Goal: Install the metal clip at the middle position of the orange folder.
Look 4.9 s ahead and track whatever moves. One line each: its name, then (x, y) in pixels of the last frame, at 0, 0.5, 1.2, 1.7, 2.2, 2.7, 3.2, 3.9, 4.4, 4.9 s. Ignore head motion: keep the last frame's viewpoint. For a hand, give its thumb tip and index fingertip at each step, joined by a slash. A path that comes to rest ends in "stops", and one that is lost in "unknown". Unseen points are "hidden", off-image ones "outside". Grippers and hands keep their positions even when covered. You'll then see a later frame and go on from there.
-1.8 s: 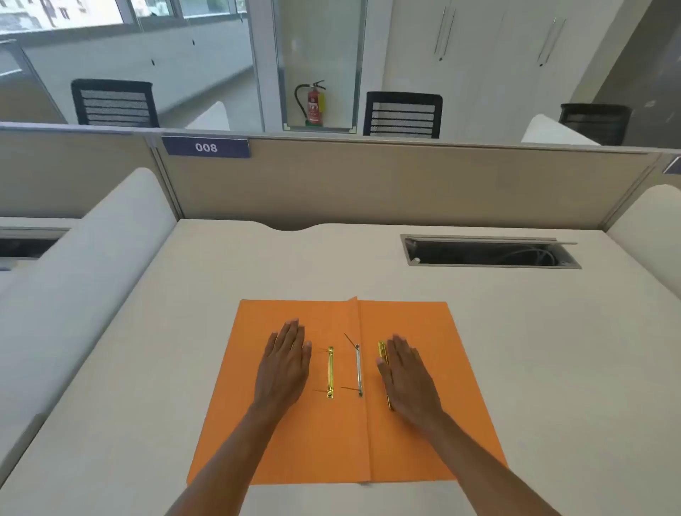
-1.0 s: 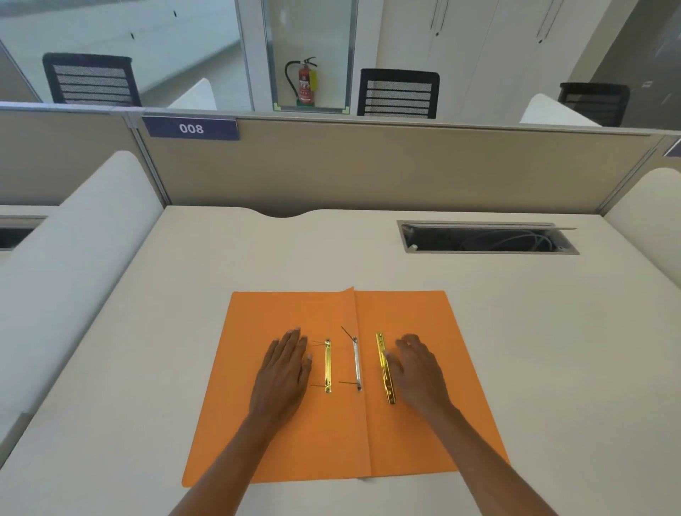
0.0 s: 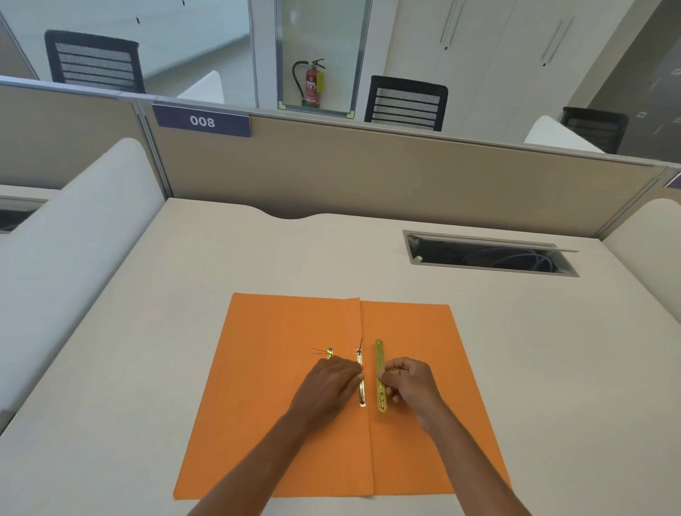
gold metal clip bar: (381, 376) (380, 375) (372, 366) (373, 371) (366, 371) (364, 370) (366, 365) (364, 367) (360, 378) (360, 376)
left hand: (362, 373)/(365, 373) (359, 351)/(359, 347) (356, 352)/(362, 357) (356, 353)/(361, 361) (339, 394)/(351, 379) (362, 397)/(365, 396) (365, 392)/(367, 402) (366, 391)/(372, 395) (345, 391)/(353, 381) (362, 401)/(362, 391)
right hand: (379, 378)/(383, 375) (380, 376)/(379, 378) (371, 365)/(368, 368) (372, 369)/(369, 372) (365, 369)/(365, 374) (364, 367)/(363, 373) (364, 362)/(364, 366) (362, 367)/(361, 371) (360, 373)/(366, 381) (360, 375)/(372, 381)

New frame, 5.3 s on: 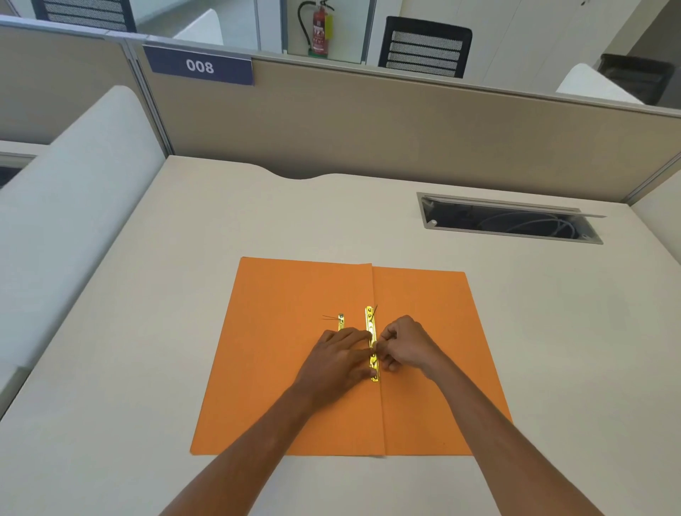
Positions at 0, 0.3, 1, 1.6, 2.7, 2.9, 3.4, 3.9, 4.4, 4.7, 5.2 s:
left hand: (373, 370)/(373, 356) (373, 372)/(370, 354) (372, 372)/(371, 352) (368, 374)/(372, 350) (375, 350)/(371, 344) (375, 347)/(372, 342) stops
right hand: (378, 347)/(383, 354) (384, 371)/(380, 371) (380, 377)/(371, 381) (384, 395)/(379, 396) (379, 316)/(379, 321) (383, 316)/(384, 322) (375, 307)/(374, 307) (372, 305)/(368, 305) (373, 308)/(371, 307) (373, 308)/(376, 311) (405, 325)/(406, 309)

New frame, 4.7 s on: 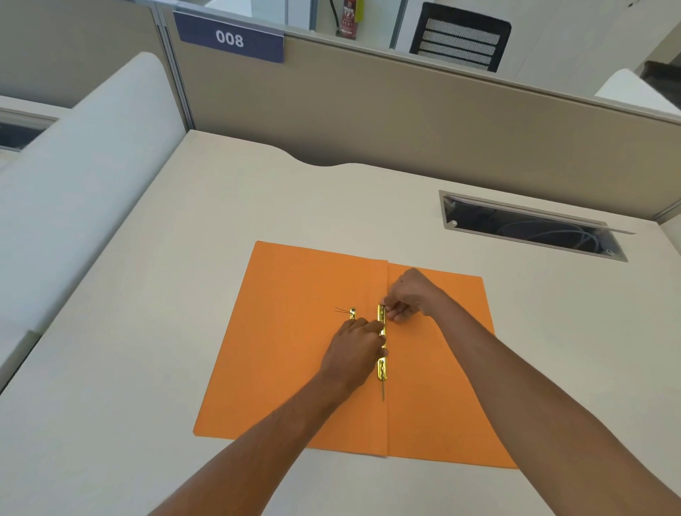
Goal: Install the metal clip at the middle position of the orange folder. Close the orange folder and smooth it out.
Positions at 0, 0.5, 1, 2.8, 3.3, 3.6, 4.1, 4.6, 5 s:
orange folder: (365, 350) (365, 350) (365, 350) (457, 377) (485, 365) (476, 364) (441, 363) (444, 362) (443, 343)
gold metal clip bar: (383, 342) (382, 342) (382, 342) (427, 363) hidden hidden hidden hidden hidden
left hand: (385, 345)/(382, 337) (385, 343)/(384, 337) (386, 346)/(384, 343) (410, 312)/(409, 271) (559, 353)/(544, 322) (567, 374)/(556, 345) (386, 330)/(367, 321) (385, 334)/(394, 327) (381, 317)/(386, 307)
right hand: (386, 306)/(388, 308) (417, 327)/(420, 310) (422, 352)/(437, 324) (421, 354)/(439, 326) unknown

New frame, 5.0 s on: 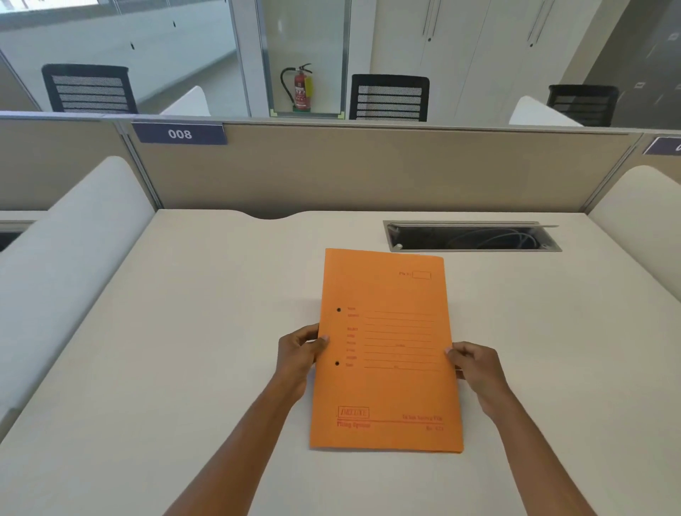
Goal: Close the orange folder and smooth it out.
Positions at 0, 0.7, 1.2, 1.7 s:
orange folder: (386, 349) (372, 329) (322, 293) (312, 281)
left hand: (328, 337)/(331, 327) (313, 322)/(313, 314) (268, 288)/(273, 281) (260, 276)/(269, 277)
right hand: (447, 349)/(440, 352) (434, 326)/(427, 325) (377, 283)/(373, 285) (362, 270)/(363, 276)

